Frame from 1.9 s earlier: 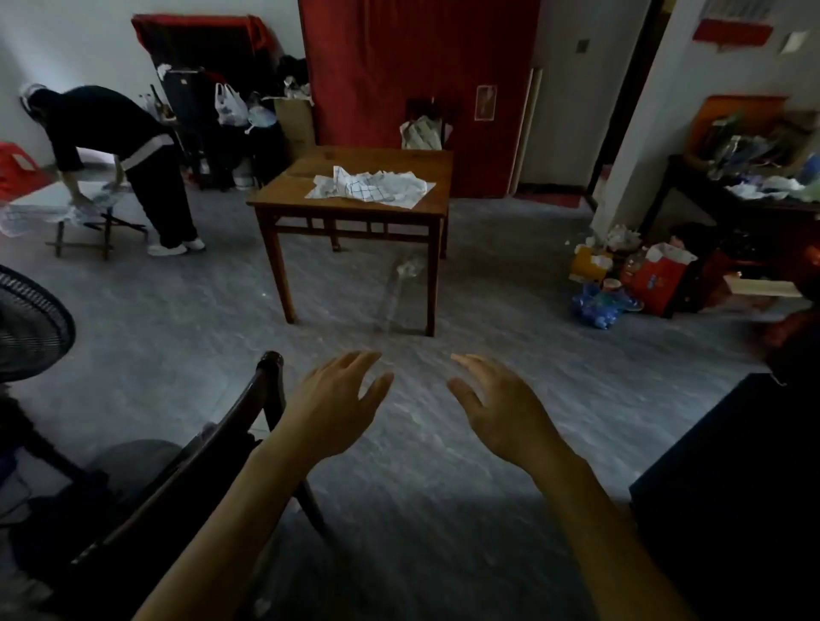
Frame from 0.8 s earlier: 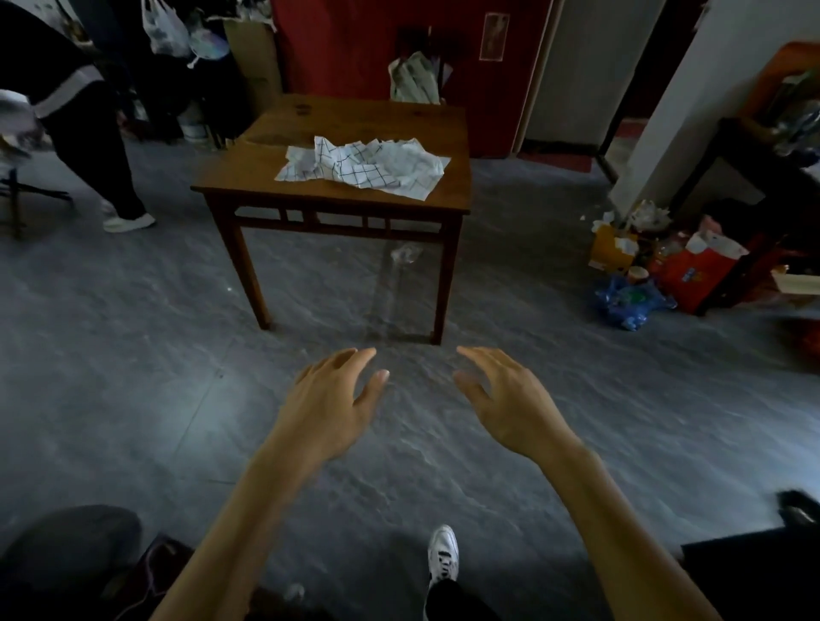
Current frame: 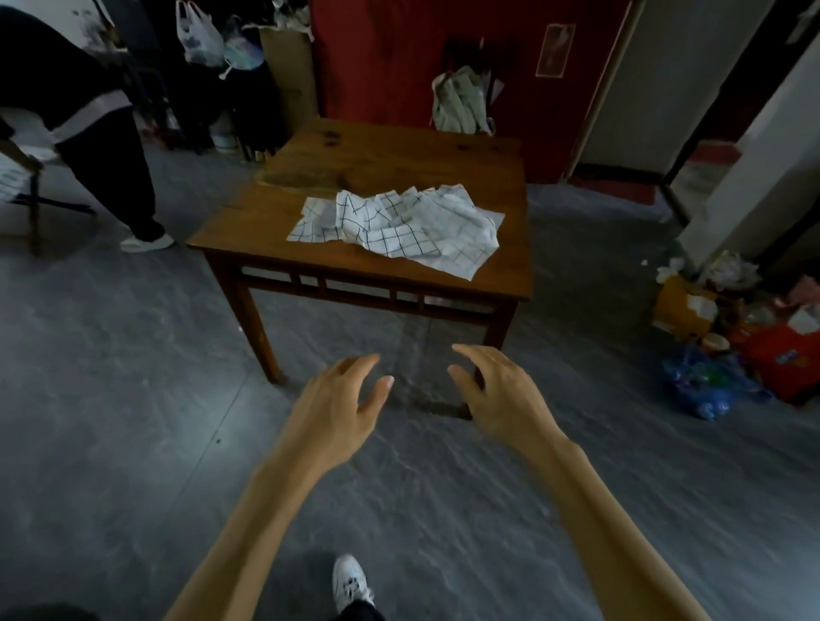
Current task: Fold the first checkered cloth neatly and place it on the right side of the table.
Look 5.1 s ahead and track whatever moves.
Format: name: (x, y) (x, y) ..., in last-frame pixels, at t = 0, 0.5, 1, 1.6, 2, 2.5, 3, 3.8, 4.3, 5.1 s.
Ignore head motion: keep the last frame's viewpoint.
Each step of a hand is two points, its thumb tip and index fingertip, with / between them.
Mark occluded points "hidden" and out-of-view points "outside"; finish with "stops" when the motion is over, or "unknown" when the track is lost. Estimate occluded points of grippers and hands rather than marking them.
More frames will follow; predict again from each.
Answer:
white checkered cloth: (448, 227) (448, 227) (448, 227) (448, 227) (448, 227) (452, 234) (443, 167) (442, 167) (428, 160) (414, 124)
left hand: (390, 376)/(377, 349) (352, 251)/(350, 237) (395, 206)/(391, 202) (401, 183)/(402, 181) (415, 175)/(417, 175) (427, 170)/(428, 168) (434, 119)/(434, 101) (430, 111)/(427, 126) (402, 115)/(398, 113) (391, 67)/(389, 68)
right hand: (451, 364)/(452, 343) (387, 254)/(395, 244) (410, 203)/(413, 203) (413, 189)/(419, 191) (439, 184)/(445, 182) (455, 187)/(455, 187) (452, 119)/(451, 120) (430, 119)/(429, 125) (416, 120)/(406, 105) (443, 86)/(447, 92)

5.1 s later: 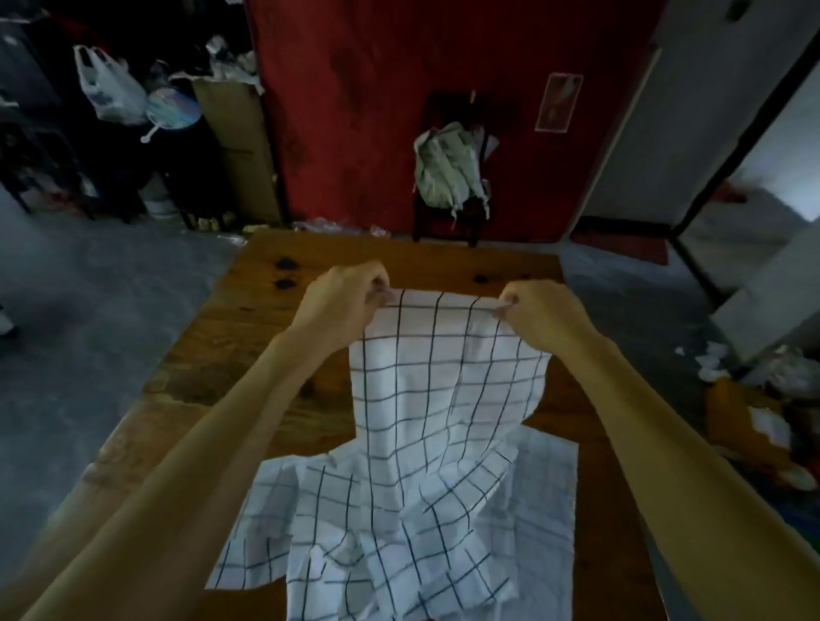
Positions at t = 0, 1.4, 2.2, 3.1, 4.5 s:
white checkered cloth: (442, 391) outside (639, 546) (575, 490) (556, 498)
left hand: (391, 290)/(386, 291) (452, 541)/(461, 535) (498, 446)/(499, 439) (524, 492)/(522, 462) (505, 532)/(482, 486)
right hand: (494, 304)/(500, 311) (671, 573)/(660, 553) (670, 514)/(667, 498) (582, 495)/(586, 474) (565, 562)/(577, 526)

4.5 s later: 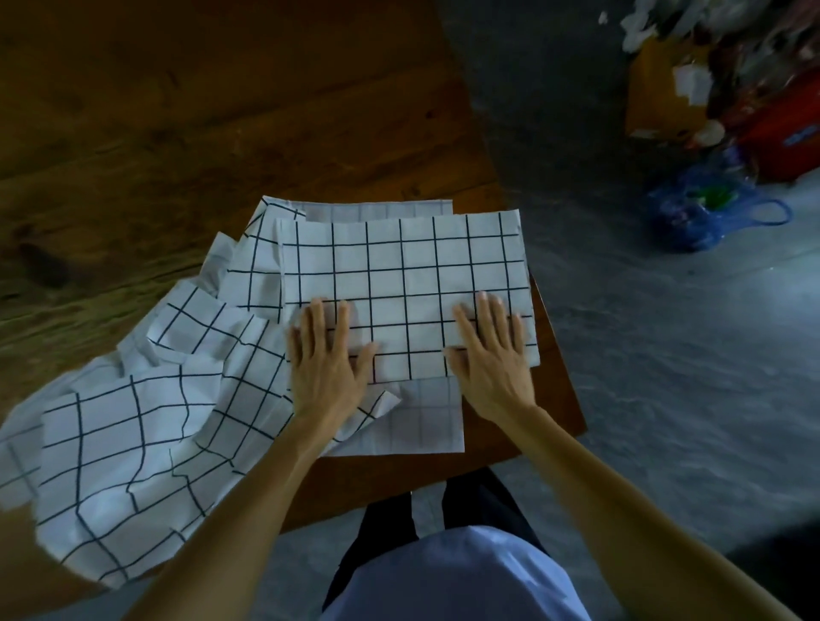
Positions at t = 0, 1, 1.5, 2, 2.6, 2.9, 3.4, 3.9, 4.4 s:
white checkered cloth: (406, 297) (407, 297) (403, 296) (404, 294) (404, 293) (406, 290) (409, 292) (407, 339) (381, 331)
left hand: (375, 345)/(341, 303) (404, 357)/(385, 310) (406, 383)/(386, 328) (394, 384)/(387, 367) (383, 390)/(386, 364) (401, 369)/(394, 360) (422, 347)/(417, 344) (394, 291)/(392, 257) (349, 282)/(354, 265)
right hand: (449, 347)/(461, 302) (422, 342)/(426, 297) (453, 351)/(461, 305) (419, 375)/(420, 326) (417, 377)/(418, 325) (409, 377)/(418, 330) (435, 326)/(427, 289) (459, 301)/(403, 268) (441, 256)/(445, 237)

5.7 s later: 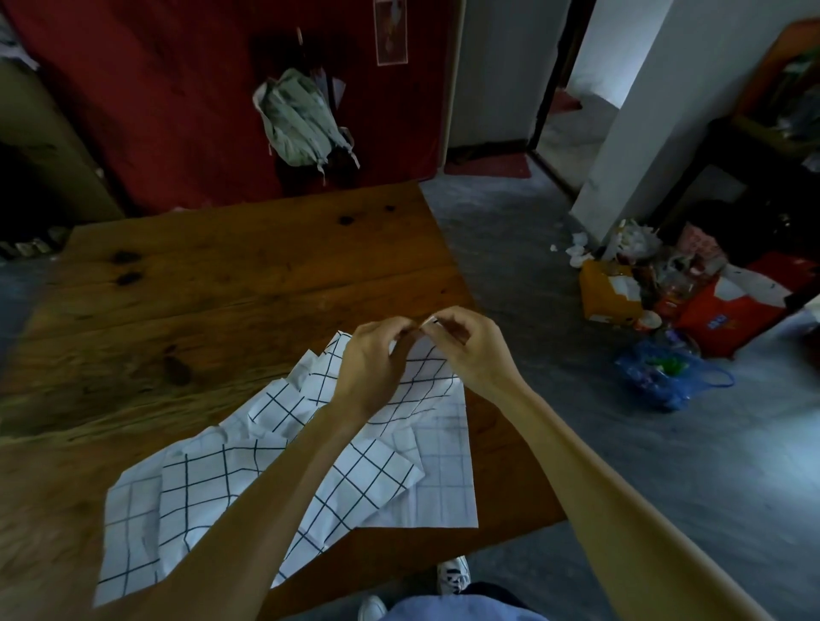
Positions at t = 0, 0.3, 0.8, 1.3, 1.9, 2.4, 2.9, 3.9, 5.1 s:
white checkered cloth: (418, 378) (423, 363) (425, 352) (420, 343) (412, 358) (420, 346) (418, 349) (401, 351) (428, 346)
left hand: (418, 331)/(420, 329) (409, 329)/(410, 335) (357, 361)/(361, 365) (412, 323)/(412, 311) (399, 306)/(402, 306) (377, 315)/(382, 311) (378, 315)/(385, 306) (375, 309)/(382, 300) (363, 358)/(367, 356)
right hand: (426, 328)/(422, 325) (429, 305)/(424, 304) (463, 287)/(460, 284) (418, 312)/(414, 308) (417, 325)/(422, 328) (453, 318)/(454, 313) (459, 322)/(462, 313) (412, 318)/(413, 314) (455, 279)/(451, 277)

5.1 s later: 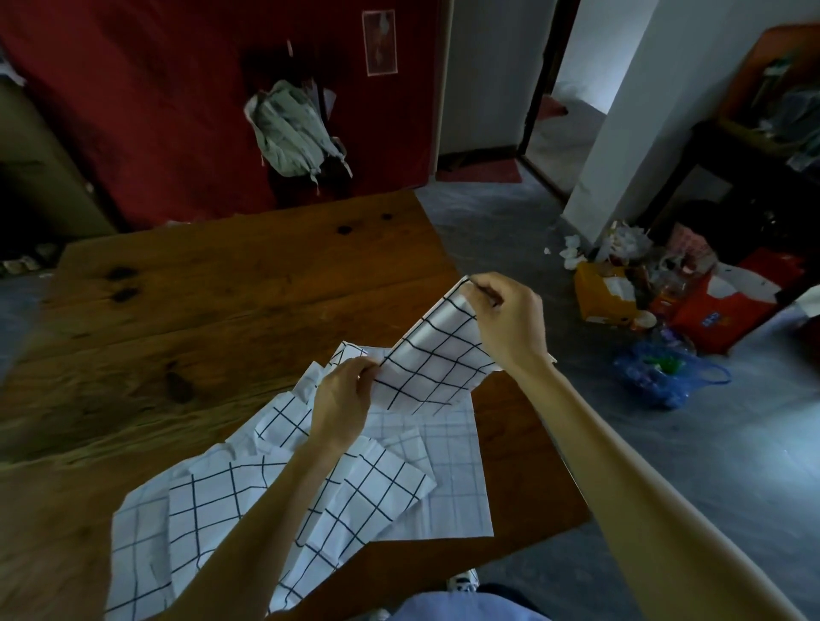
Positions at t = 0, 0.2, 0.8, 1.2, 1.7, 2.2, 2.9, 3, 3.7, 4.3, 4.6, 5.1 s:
white checkered cloth: (438, 355) (449, 350) (415, 373) (428, 377) (426, 361) (428, 357) (427, 381) (427, 381) (423, 384) (411, 388) stops
left hand: (372, 369)/(376, 366) (371, 357)/(369, 346) (384, 329)/(390, 325) (408, 332)/(404, 337) (401, 315)/(399, 314) (399, 327)/(398, 314) (396, 365)/(389, 364) (392, 360)/(387, 364) (391, 364)/(390, 356) (392, 390)/(390, 351) (387, 384)/(395, 361) (390, 386)/(398, 367)
right hand: (465, 286)/(460, 285) (475, 283)/(471, 280) (445, 343)/(444, 338) (452, 339)/(449, 336) (449, 317)/(444, 317) (440, 312)/(438, 312) (450, 364)/(448, 360) (449, 362)/(447, 358) (450, 393)/(444, 389) (419, 386)/(419, 362) (429, 383)/(419, 355) (426, 389)/(419, 354)

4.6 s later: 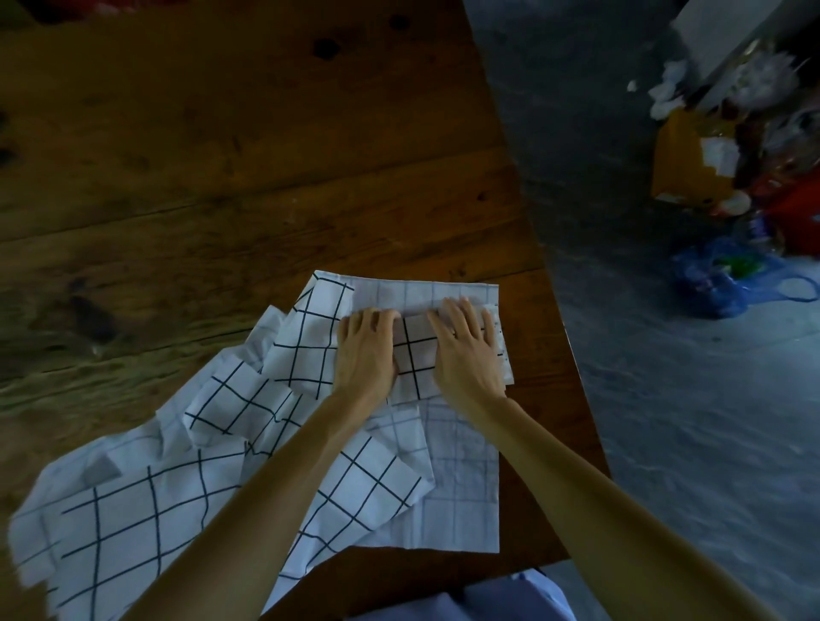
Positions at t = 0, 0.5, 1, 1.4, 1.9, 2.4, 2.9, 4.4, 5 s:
white checkered cloth: (418, 356) (416, 356) (396, 321) (352, 377) (333, 414) (344, 403) (343, 432) (338, 383) (343, 384)
left hand: (381, 341)/(395, 307) (385, 345)/(399, 318) (364, 306)/(360, 305) (300, 335)/(302, 329) (257, 351)/(265, 343) (328, 367)/(324, 318) (337, 375)/(335, 317) (289, 326)/(302, 321) (274, 307)/(283, 294)
right hand: (442, 343)/(431, 299) (437, 351)/(431, 300) (424, 284)/(421, 300) (405, 315)/(416, 344) (413, 333)/(418, 393) (364, 338)/(355, 363) (358, 359)/(367, 383) (419, 386)/(421, 370) (418, 379)/(417, 398)

